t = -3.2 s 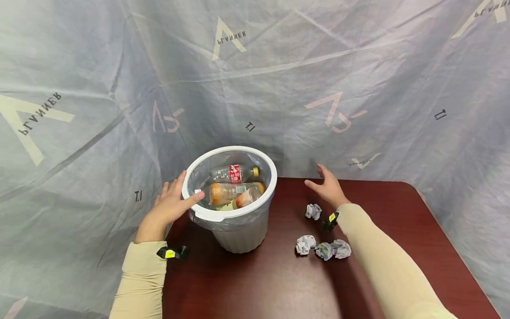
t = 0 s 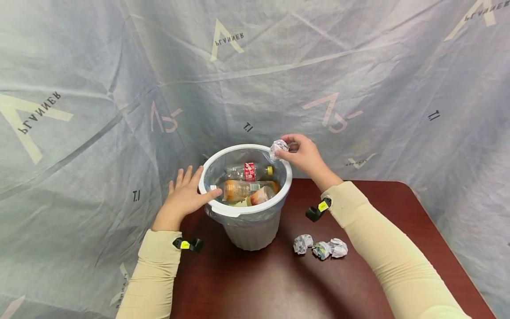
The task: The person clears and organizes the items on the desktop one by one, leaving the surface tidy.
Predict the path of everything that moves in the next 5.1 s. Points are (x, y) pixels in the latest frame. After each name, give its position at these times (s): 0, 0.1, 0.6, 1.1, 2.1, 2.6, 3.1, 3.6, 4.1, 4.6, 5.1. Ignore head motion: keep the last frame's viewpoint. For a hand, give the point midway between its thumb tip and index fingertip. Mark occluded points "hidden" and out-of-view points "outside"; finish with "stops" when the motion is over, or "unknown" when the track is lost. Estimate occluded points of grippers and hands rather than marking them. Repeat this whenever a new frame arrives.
crumpled white paper ball: (279, 149) (277, 163) (273, 180) stops
crumpled white paper ball: (338, 248) (338, 248) (338, 248) (338, 248) (339, 247) (339, 228) (328, 192) (308, 164) (268, 163) (246, 176) (230, 201)
left hand: (210, 177) (210, 177) (219, 174) (221, 174) unknown
right hand: (280, 146) (280, 144) (307, 152) (331, 196) (336, 246) (338, 227) (327, 190) (306, 161) (266, 161) (245, 171) (268, 160)

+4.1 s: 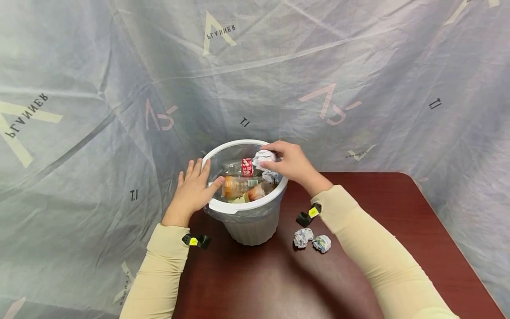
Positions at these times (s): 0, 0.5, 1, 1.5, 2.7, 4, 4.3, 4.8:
crumpled white paper ball: (265, 159) (243, 173) (227, 199) stops
crumpled white paper ball: (303, 237) (303, 237) (303, 237) (303, 237) (303, 236) (307, 189) (307, 167) (285, 146)
right hand: (262, 157) (241, 168) (264, 156) (304, 159) (298, 231) (307, 186) (306, 164) (281, 143)

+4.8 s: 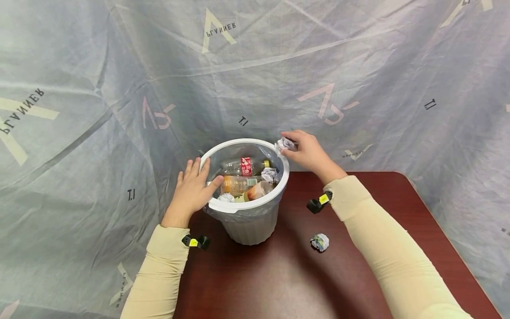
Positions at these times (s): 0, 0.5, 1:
crumpled white paper ball: (285, 145) (258, 157) (247, 181)
right hand: (281, 142) (253, 152) (252, 156)

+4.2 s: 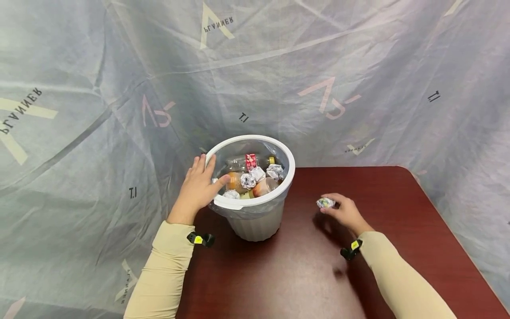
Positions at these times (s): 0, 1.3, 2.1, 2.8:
crumpled paper ball with green print: (325, 204) (288, 148) hidden hidden
right hand: (322, 204) (284, 149) (263, 161) (301, 143)

